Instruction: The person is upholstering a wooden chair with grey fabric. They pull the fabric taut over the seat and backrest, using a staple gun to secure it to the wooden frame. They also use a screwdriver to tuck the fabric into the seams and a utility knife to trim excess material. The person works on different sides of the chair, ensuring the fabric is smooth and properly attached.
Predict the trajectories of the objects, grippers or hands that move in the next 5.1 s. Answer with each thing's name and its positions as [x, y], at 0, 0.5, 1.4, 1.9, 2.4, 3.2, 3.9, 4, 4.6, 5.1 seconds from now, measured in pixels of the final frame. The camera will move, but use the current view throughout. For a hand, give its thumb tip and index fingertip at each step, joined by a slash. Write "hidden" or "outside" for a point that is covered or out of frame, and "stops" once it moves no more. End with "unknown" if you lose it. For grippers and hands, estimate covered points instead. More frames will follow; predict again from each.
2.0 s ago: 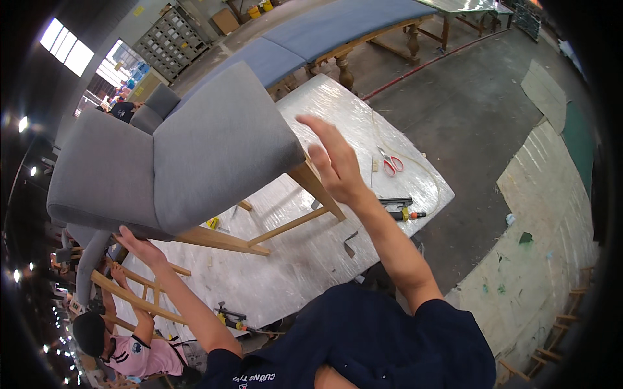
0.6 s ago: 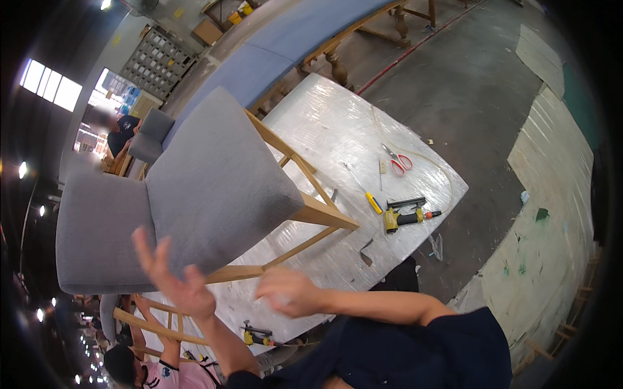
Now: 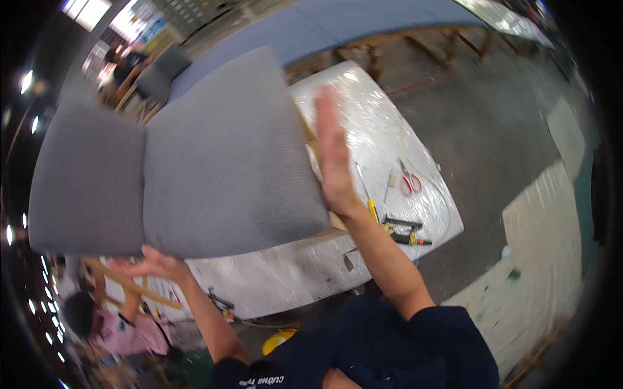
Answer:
grey upholstered wooden chair: [200, 170] [188, 196] [210, 152] [228, 153] [229, 150] [251, 142] [219, 171] [227, 177] [239, 166] [206, 152]
left hand: [143, 248]/[111, 258] [113, 250]/[106, 240] [98, 162]/[107, 131] [148, 202]/[143, 177] [150, 195]/[140, 168] [155, 238]/[156, 212] [193, 290]/[186, 247] [196, 293]/[186, 249] [182, 279]/[176, 240] [251, 236]/[183, 211]
right hand: [430, 137]/[410, 85] [370, 174]/[353, 164] [390, 221]/[362, 195] [395, 245]/[376, 211] [393, 241]/[377, 209] [365, 256]/[337, 214] [362, 217]/[316, 195] [364, 220]/[316, 204] [364, 246]/[352, 250] [361, 242]/[350, 244]

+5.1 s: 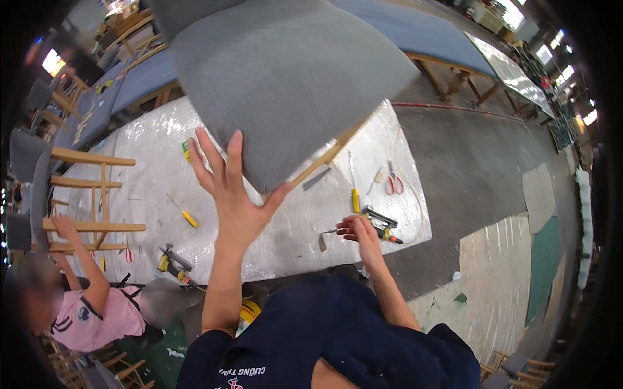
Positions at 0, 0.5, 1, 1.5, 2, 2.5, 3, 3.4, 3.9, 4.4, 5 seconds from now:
grey upholstered wooden chair: [277, 83] [239, 55] [248, 39] [238, 45] [234, 37] [233, 33] [242, 39] [232, 45] [237, 42] [228, 58] [228, 58]
left hand: [286, 182]/[229, 133] [339, 110]/[297, 78] [354, 87]/[327, 66] [364, 110]/[336, 107] [357, 98]/[335, 73] [359, 102]/[327, 78] [354, 100]/[326, 82] [348, 94]/[315, 72] [350, 98]/[315, 73] [287, 217]/[278, 204] [308, 301]/[306, 300]
right hand: [357, 220]/[345, 220] [371, 202]/[365, 201] [393, 45]/[381, 45] [253, 60]/[240, 40] [297, 49]/[273, 34] [272, 49]/[254, 32] [264, 26]/[244, 4] [246, 12]/outside [292, 46]/[275, 30] [391, 242]/[391, 245] [386, 138]/[380, 142]

